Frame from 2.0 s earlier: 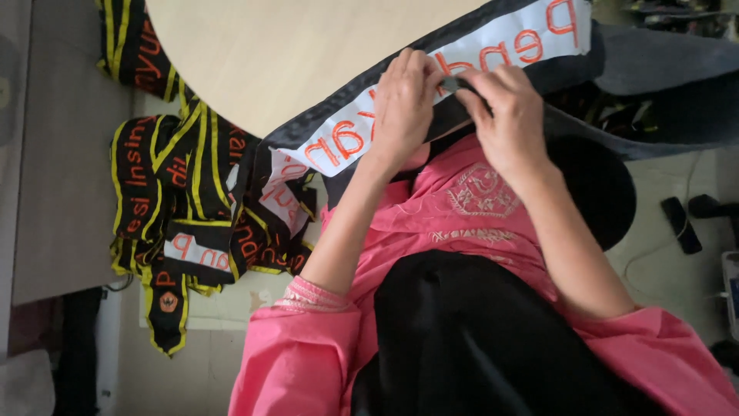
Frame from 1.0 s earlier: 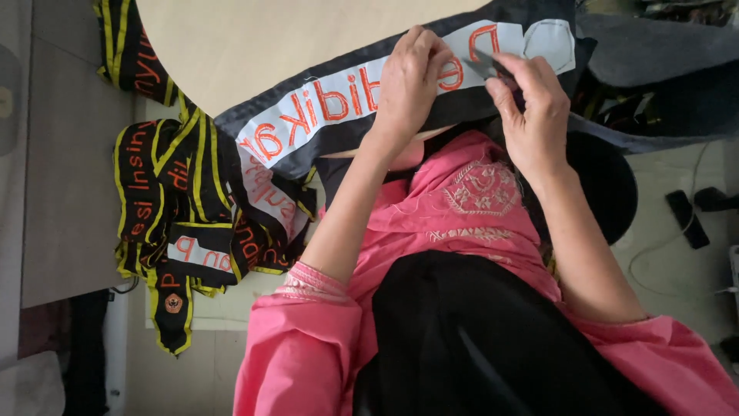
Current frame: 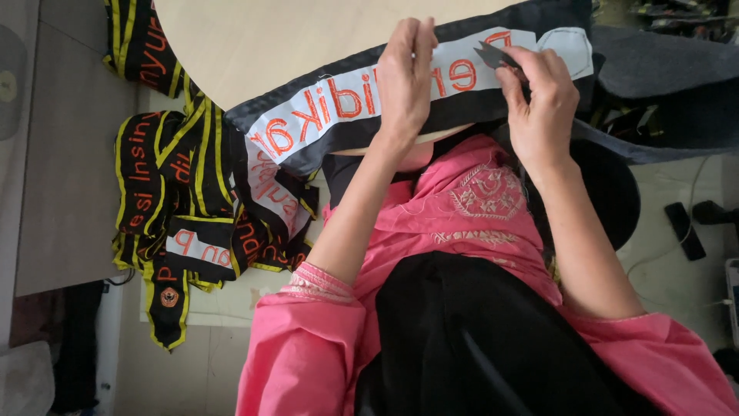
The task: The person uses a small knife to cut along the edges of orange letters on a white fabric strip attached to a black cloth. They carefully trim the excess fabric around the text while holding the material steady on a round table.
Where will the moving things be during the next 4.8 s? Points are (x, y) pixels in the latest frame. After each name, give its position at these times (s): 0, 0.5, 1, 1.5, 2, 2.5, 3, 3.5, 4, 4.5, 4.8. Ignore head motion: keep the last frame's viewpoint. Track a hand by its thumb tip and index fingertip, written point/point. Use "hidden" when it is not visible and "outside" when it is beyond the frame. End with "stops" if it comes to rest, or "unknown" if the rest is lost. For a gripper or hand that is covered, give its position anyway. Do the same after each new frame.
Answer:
small black thread snips: (500, 59) (499, 59) (498, 67) (492, 87) (484, 86) (485, 81) (476, 90) (477, 81) (471, 85) stops
left hand: (428, 28)/(428, 51) (466, 124)/(470, 91) (454, 93)/(441, 93) (431, 87)/(441, 88) (449, 79)/(445, 87) (449, 78)/(442, 88) (446, 76)/(439, 85) (429, 71)/(429, 75) (436, 83)/(437, 83) (424, 81)/(436, 79) (431, 73)/(430, 77)
right hand: (502, 68)/(505, 52) (502, 67)/(501, 53) (499, 78)/(501, 55) (498, 101)/(495, 73) (490, 98)/(491, 75) (494, 89)/(492, 71) (480, 102)/(482, 80) (484, 90)/(483, 70) (476, 94)/(476, 73) (472, 87)/(471, 74) (475, 93)/(473, 74)

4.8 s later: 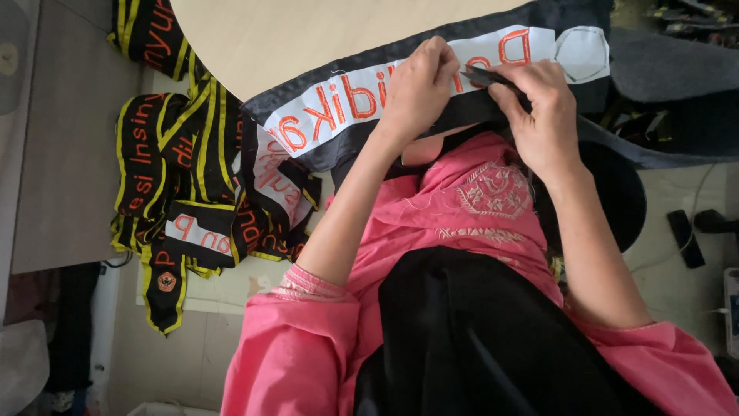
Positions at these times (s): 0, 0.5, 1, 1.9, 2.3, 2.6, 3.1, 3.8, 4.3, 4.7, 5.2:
black sash with white strip and orange letters: (383, 95) (384, 96) (400, 95) (424, 80) (440, 69) (438, 68) stops
small black thread snips: (486, 77) (479, 76) (518, 44) (487, 65) (470, 60) (528, 17) (525, 14) (436, 81) (436, 72) (428, 62) (427, 64)
left hand: (447, 65)/(446, 70) (451, 66)/(450, 71) (461, 130)/(479, 117) (407, 105)/(407, 79) (425, 93)/(421, 64) (473, 107)/(488, 76) (487, 137)/(488, 126) (405, 88)/(403, 71) (404, 92)/(402, 73) (406, 88)/(406, 72) (408, 71)/(408, 71)
right hand: (492, 88)/(491, 68) (486, 81)/(485, 67) (520, 49)/(514, 33) (481, 68)/(477, 54) (491, 61)/(481, 58) (535, 29)/(527, 21) (526, 24)/(521, 16) (437, 96)/(444, 70) (439, 87)/(444, 62) (428, 76)/(434, 50) (431, 79)/(437, 55)

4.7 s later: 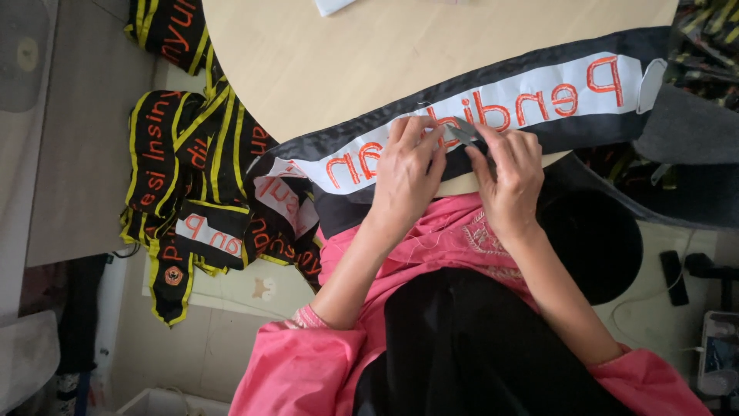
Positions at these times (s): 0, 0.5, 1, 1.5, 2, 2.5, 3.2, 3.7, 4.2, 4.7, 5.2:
small black thread snips: (468, 134) (466, 134) (468, 137) (462, 140) (464, 138) (463, 137) (465, 135) (490, 123) (483, 119) stops
left hand: (441, 147)/(442, 132) (444, 130)/(444, 129) (440, 126)/(437, 128) (443, 123)/(441, 123) (440, 119)/(435, 123) (440, 118)/(438, 122) (439, 119)/(437, 126) (440, 118)/(438, 118) (458, 120)/(455, 123) (457, 118)/(452, 122) (452, 110)/(453, 115)
right hand: (466, 147)/(476, 124) (469, 148)/(477, 126) (471, 149)/(470, 134) (464, 151)/(467, 134) (467, 152)/(469, 134) (467, 147)/(467, 133) (465, 149)/(470, 127) (491, 136)/(499, 117) (482, 129)/(488, 107) (485, 125)/(488, 110) (487, 128)/(485, 117)

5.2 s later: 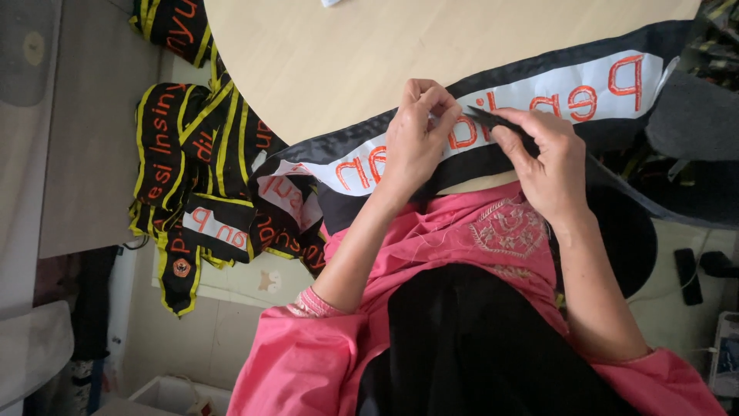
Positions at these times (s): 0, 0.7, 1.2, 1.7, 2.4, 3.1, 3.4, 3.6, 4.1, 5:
black sash with white strip and orange letters: (485, 127) (490, 129) (490, 129) (505, 142) (505, 145) (509, 156) (506, 148) (507, 149) (509, 153) (508, 157)
small black thread snips: (491, 120) (505, 113) (515, 134) (517, 146) (496, 151) (498, 143) (500, 142) (495, 144) stops
left hand: (457, 108)/(458, 113) (490, 152)/(489, 152) (534, 227)/(536, 215) (469, 127)/(465, 130) (449, 129)/(460, 134) (508, 155)/(530, 130) (445, 124)/(456, 112) (454, 114)/(455, 118) (448, 113)/(447, 117) (443, 115)/(444, 122)
right hand: (494, 128)/(491, 116) (508, 120)/(504, 105) (515, 141)/(516, 122) (517, 158)/(521, 136) (494, 159)/(495, 138) (502, 165)/(508, 140) (497, 151)/(508, 134) (496, 153)/(505, 137) (487, 143)/(495, 131) (493, 148)/(500, 130)

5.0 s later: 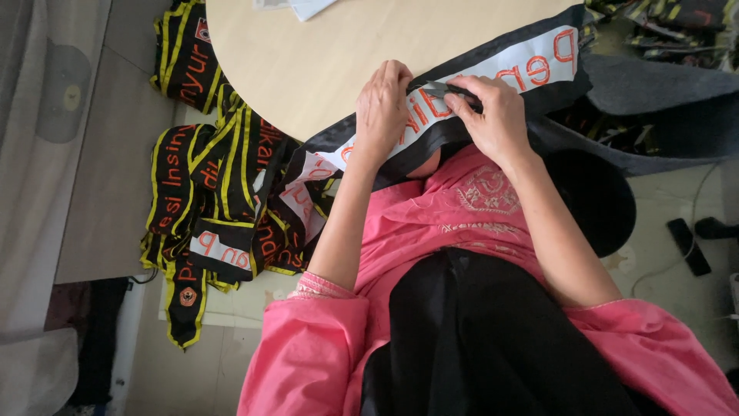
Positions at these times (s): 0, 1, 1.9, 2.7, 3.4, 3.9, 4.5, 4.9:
black sash with white strip and orange letters: (457, 96) (456, 99) (483, 98) (453, 78) (452, 80) (441, 79) stops
small black thread snips: (446, 91) (438, 87) (491, 59) (453, 33) (466, 78) (456, 71) (451, 70) (448, 78)
left hand: (402, 77)/(404, 83) (410, 78)/(413, 83) (418, 158)/(400, 127) (343, 84)/(325, 87) (432, 82)/(434, 71) (433, 82)/(431, 68) (432, 70)/(427, 84) (426, 62)/(421, 72)
right hand: (447, 97)/(450, 83) (438, 91)/(441, 82) (495, 65)/(497, 53) (464, 44)/(455, 38) (469, 90)/(471, 69) (456, 80)/(464, 65) (452, 76)/(456, 66) (452, 87)/(455, 71)

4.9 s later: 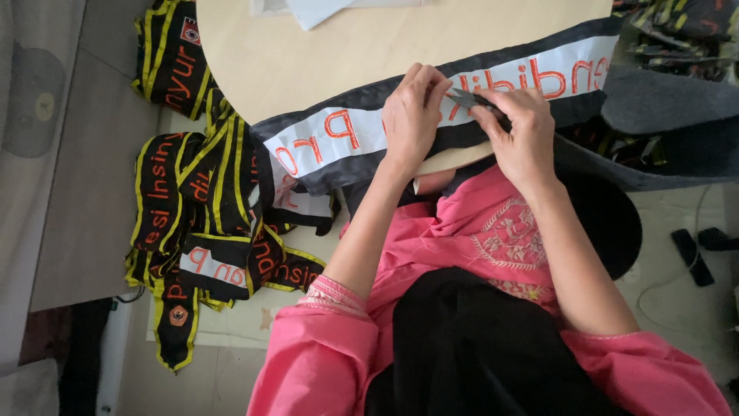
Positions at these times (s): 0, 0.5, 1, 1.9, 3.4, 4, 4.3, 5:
small black thread snips: (469, 99) (485, 91) (477, 101) (473, 104) (484, 107) (490, 101) (494, 94) (494, 91)
left hand: (445, 81)/(439, 92) (455, 94)/(450, 90) (454, 86)/(448, 95) (450, 83)/(447, 92) (458, 84)/(451, 92) (451, 79)/(449, 86) (456, 72)/(459, 66) (451, 57)/(449, 64)
right hand: (473, 108)/(477, 92) (492, 100)/(491, 89) (481, 109)/(485, 97) (478, 111)/(485, 100) (490, 112)/(493, 102) (493, 104)/(492, 95) (497, 102)/(499, 91) (496, 98)/(500, 89)

